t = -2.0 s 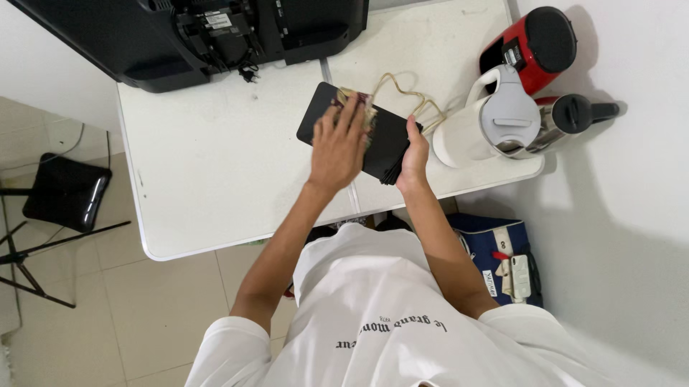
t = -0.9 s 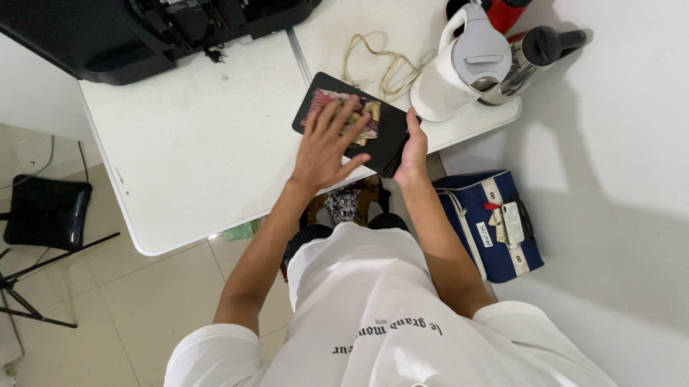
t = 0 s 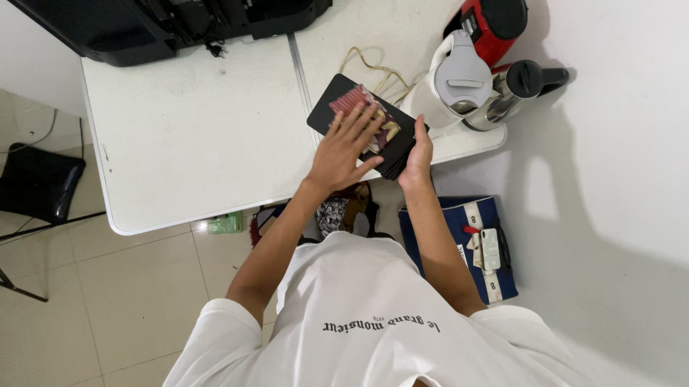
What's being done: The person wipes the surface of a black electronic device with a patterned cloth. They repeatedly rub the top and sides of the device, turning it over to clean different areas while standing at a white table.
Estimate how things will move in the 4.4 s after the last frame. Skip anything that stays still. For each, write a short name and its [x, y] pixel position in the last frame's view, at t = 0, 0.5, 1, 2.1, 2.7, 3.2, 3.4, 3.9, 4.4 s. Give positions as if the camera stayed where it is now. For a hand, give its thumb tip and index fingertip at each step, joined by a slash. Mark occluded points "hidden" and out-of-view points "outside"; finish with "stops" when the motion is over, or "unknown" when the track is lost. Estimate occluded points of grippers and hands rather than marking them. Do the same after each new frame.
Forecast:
black rectangular electronic device with wrapped cord: [367, 125] [353, 135] [335, 135] [345, 126] [361, 117] [347, 112] [360, 106] [347, 108] [358, 72]
maroon floral patterned cloth: [364, 118] [341, 107] [334, 119] [350, 111] [339, 96] [349, 93] [324, 78] [369, 85] [358, 72]
left hand: [385, 159]/[380, 115] [355, 141]/[356, 106] [334, 121]/[340, 102] [351, 109]/[356, 98] [340, 89]/[341, 82] [350, 89]/[350, 80] [320, 72]/[320, 65] [375, 97]/[378, 69] [369, 115]/[371, 63]
right hand: [423, 115]/[398, 113] [399, 109]/[386, 112] [373, 106]/[368, 117] [387, 102]/[381, 110] [409, 93]/[399, 104] [392, 82]/[384, 95] [410, 82]/[399, 93] [400, 86]/[386, 93] [419, 65]/[397, 68]

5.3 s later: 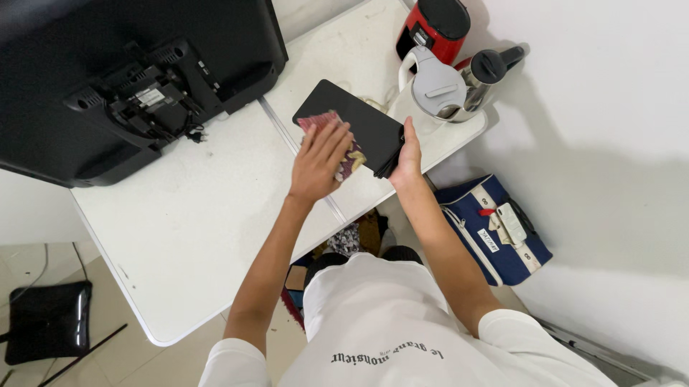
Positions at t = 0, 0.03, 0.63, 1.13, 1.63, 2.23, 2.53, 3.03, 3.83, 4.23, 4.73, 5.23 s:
black rectangular electronic device with wrapped cord: [350, 127] [352, 130] [348, 153] [357, 178] [330, 184] [331, 178] [343, 177] [362, 155] [347, 151] [333, 145] [330, 136] [331, 115]
maroon floral patterned cloth: [333, 143] [327, 143] [328, 166] [340, 180] [344, 168] [335, 169] [305, 176] [320, 162] [352, 170] [335, 174] [345, 185] [331, 164]
left hand: [342, 163]/[348, 135] [338, 162]/[342, 133] [333, 171]/[339, 155] [336, 194]/[334, 177] [350, 190]/[339, 147] [345, 189]/[331, 149] [311, 187]/[299, 160] [343, 172]/[320, 143] [356, 199]/[358, 162] [342, 198]/[342, 167] [339, 203]/[353, 181] [335, 184]/[334, 153]
right hand: [411, 118]/[383, 121] [413, 120]/[386, 122] [401, 140]/[376, 148] [409, 155]/[384, 153] [371, 166]/[364, 163] [368, 165]/[364, 162] [381, 163]/[375, 161] [403, 148]/[394, 152] [387, 152]/[383, 152] [375, 151]/[362, 148] [371, 161]/[353, 153] [362, 152]/[343, 140]

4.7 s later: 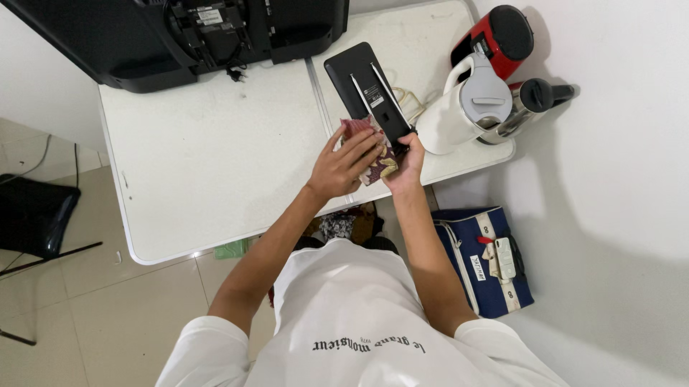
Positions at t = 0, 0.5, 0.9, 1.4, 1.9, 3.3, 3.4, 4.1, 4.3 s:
black rectangular electronic device with wrapped cord: [370, 99] [378, 78] [376, 75] [362, 126] [362, 142] [413, 125] [423, 121] [418, 120] [425, 120]
maroon floral patterned cloth: [370, 149] [366, 123] [367, 134] [326, 75] [376, 123] [408, 99] [406, 94] [447, 86] [425, 92]
left hand: [359, 167]/[380, 148] [362, 145]/[374, 112] [368, 146]/[368, 116] [324, 85]/[321, 64] [369, 133]/[378, 112] [408, 106]/[403, 100] [406, 100]/[398, 100] [447, 97]/[438, 90] [429, 98]/[424, 85]
right hand: [401, 136]/[387, 123] [396, 124]/[381, 107] [396, 120]/[384, 105] [390, 150]/[391, 132] [395, 150]/[394, 132] [451, 123]/[446, 106] [462, 119]/[456, 103] stops

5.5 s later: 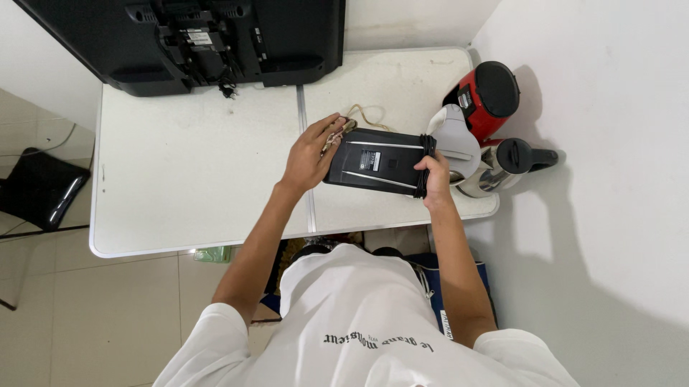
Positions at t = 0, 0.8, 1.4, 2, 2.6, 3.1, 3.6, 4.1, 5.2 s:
black rectangular electronic device with wrapped cord: [378, 162] [335, 130] [321, 139] [320, 155] [323, 154] [312, 155] [312, 137] [320, 116] [353, 117]
maroon floral patterned cloth: [336, 135] [319, 153] [290, 149] [285, 153] [313, 169] [295, 169] [294, 149] [325, 159] [316, 116]
left hand: [336, 139]/[341, 120] [321, 183]/[336, 156] [300, 175]/[305, 149] [295, 175]/[300, 150] [322, 198]/[328, 167] [308, 193]/[308, 164] [305, 170]/[307, 143] [320, 173]/[337, 156] [316, 128]/[310, 99]
right hand: [420, 164]/[417, 154] [370, 154]/[362, 145] [355, 161]/[350, 153] [351, 176]/[354, 163] [359, 172]/[353, 167] [347, 172]/[339, 168] [351, 151]/[342, 147] [361, 141]/[351, 133] [390, 131]/[386, 116]

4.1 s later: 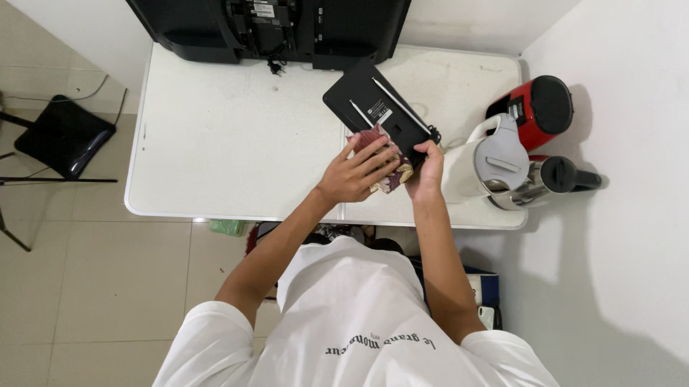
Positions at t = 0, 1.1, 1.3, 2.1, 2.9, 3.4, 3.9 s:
black rectangular electronic device with wrapped cord: [380, 114] [412, 119] [401, 131] [383, 128] [415, 120] [433, 109] [423, 115]
maroon floral patterned cloth: [381, 159] [379, 115] [370, 98] [409, 106] [373, 104] [382, 82] [377, 74]
left hand: [373, 172]/[396, 158] [377, 127]/[377, 97] [370, 107]/[369, 85] [405, 120]/[413, 98] [373, 121]/[387, 95] [389, 92]/[390, 78] [379, 80]/[382, 91]
right hand: [419, 145]/[409, 135] [449, 138]/[446, 123] [433, 146]/[431, 132] [420, 136]/[419, 123] [460, 133]/[458, 127] [473, 125]/[469, 115] [437, 149]/[458, 126]

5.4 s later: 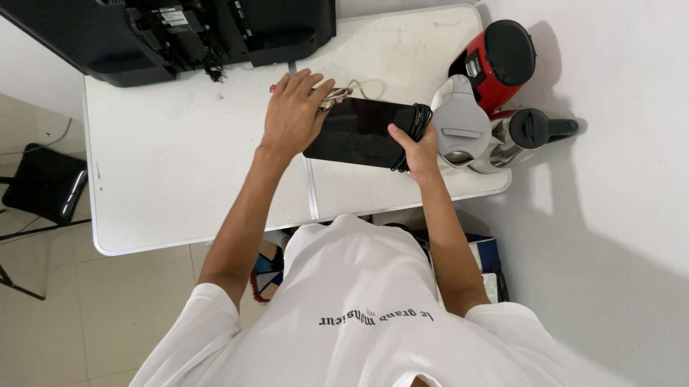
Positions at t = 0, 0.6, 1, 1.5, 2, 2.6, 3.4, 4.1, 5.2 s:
black rectangular electronic device with wrapped cord: [367, 133] [362, 111] [380, 117] [380, 86] [367, 85] [365, 85] [369, 138] [354, 125] [344, 128]
maroon floral patterned cloth: [326, 97] [342, 111] [340, 90] [339, 96] [334, 94] [331, 102] [329, 98] [311, 115] [320, 98]
left hand: [328, 106]/[333, 80] [375, 142]/[360, 98] [361, 129]/[359, 88] [342, 115]/[362, 93] [342, 115]/[351, 88] [335, 126]/[331, 91] [330, 105]/[327, 91] [325, 142]/[322, 132] [331, 118]/[335, 107]
right hand: [392, 127]/[400, 118] [411, 106]/[401, 104] [428, 110]/[415, 108] [432, 100]/[413, 95] [416, 102]/[395, 95] [417, 103]/[399, 96] [405, 121]/[400, 118] [399, 118]/[393, 114] [393, 120]/[386, 114]

